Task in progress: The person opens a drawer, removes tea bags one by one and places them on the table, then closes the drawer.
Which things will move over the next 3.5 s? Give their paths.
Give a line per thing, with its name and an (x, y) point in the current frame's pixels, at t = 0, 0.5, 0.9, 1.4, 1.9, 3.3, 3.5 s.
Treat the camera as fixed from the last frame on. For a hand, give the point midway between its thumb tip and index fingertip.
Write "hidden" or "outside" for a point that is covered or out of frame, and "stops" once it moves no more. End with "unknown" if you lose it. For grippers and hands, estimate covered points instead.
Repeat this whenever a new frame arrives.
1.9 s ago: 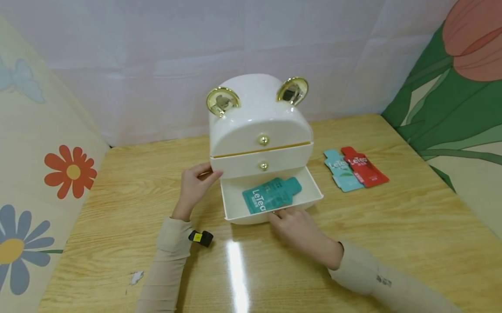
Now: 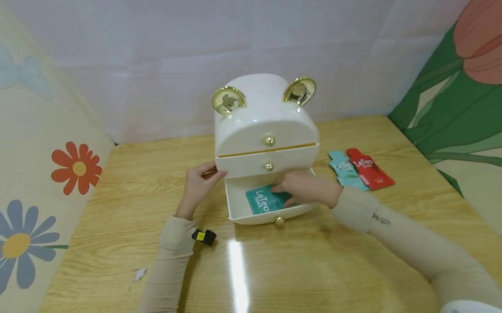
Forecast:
dark teal tea bag: (271, 197) (268, 197) (265, 193) (273, 193) (300, 200) (343, 182) hidden
right hand: (288, 201) (285, 195) (284, 191) (297, 190) (323, 188) (367, 173) unknown

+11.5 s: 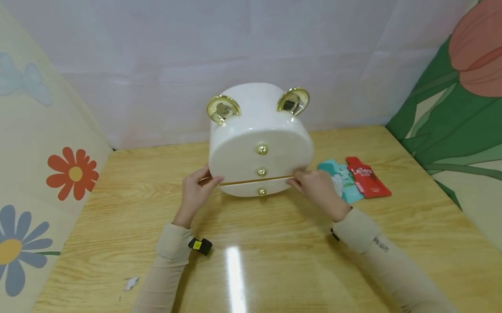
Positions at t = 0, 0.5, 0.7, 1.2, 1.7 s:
right hand: (305, 184) (288, 185) (281, 187) stops

